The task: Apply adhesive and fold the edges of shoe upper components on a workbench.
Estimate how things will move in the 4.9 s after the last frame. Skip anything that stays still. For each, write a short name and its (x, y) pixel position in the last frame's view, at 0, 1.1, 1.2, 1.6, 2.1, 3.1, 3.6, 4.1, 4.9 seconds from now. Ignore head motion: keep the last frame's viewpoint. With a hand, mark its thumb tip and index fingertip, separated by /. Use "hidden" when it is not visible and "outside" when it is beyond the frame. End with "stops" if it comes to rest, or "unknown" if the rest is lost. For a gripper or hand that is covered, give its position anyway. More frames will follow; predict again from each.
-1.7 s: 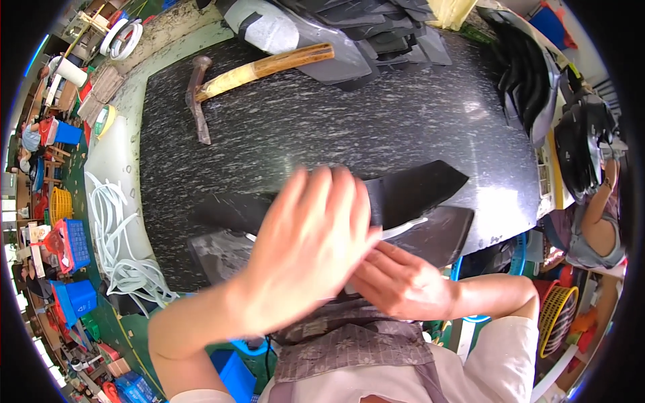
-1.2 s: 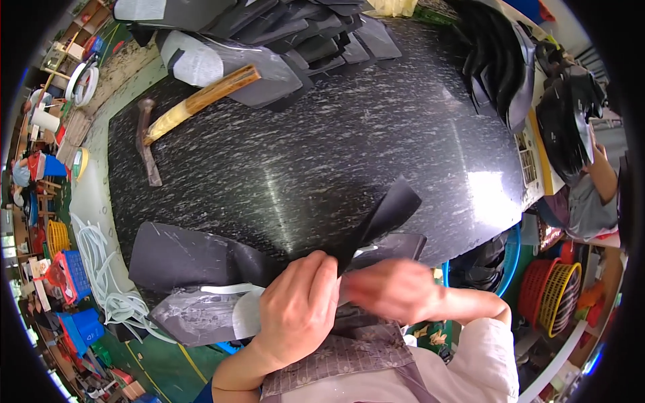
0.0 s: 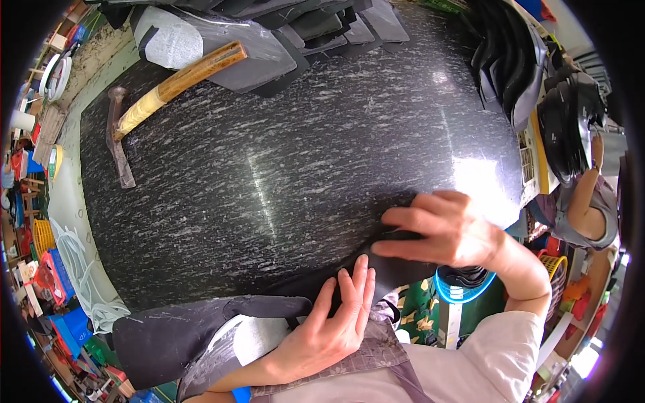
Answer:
black leather shoe upper with lining: (307, 287) (302, 292) (304, 297) (303, 299) (315, 301) (317, 295) (309, 296) (303, 294) (314, 288)
left hand: (347, 304)/(359, 270) (253, 320)/(255, 309) (259, 321)/(261, 308) (261, 314)/(275, 296) (276, 321)/(283, 294) (261, 325)/(261, 309) (239, 321)/(237, 309) (229, 321)/(230, 305) (290, 318)/(281, 290)
right hand: (411, 242)/(388, 236) (371, 296)/(349, 283) (357, 317)/(339, 291) (338, 312)/(308, 287) (343, 309)/(316, 299) (328, 328)/(327, 319) (318, 331)/(315, 319) (301, 332)/(268, 316) (330, 308)/(321, 297)

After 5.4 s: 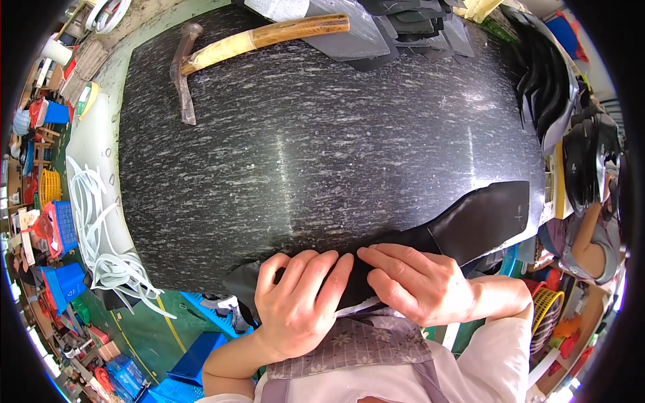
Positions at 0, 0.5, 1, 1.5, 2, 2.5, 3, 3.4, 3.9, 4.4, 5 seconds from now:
black leather shoe upper with lining: (368, 264) (373, 256) (372, 258) (364, 261) (369, 243) (544, 76) (556, 79) stops
wooden-handled hammer: (250, 40) (250, 40) (250, 40) (250, 40) (250, 40) (250, 40) (250, 40) (250, 40) (283, 49) (473, 255) (457, 265)
grey shoe upper piece with white patch: hidden hidden hidden hidden outside outside outside (296, 228) (290, 225) (303, 243) (320, 264)
left hand: (337, 285)/(349, 257) (338, 281)/(347, 259) (335, 299)/(337, 267) (290, 313)/(308, 287) (310, 299)/(334, 279) (285, 117)/(299, 93) outside (289, 222)/(264, 189) (111, 216)/(96, 202) (349, 240)/(368, 194) (368, 236)/(392, 215)
right hand: (378, 283)/(378, 273) (381, 291)/(386, 282) (377, 292)/(386, 285) (385, 288)/(380, 280) (382, 292)/(374, 283) (561, 88)/(569, 80) outside outside (243, 71)/(230, 51) (439, 263)/(428, 226) (430, 275)/(416, 246)

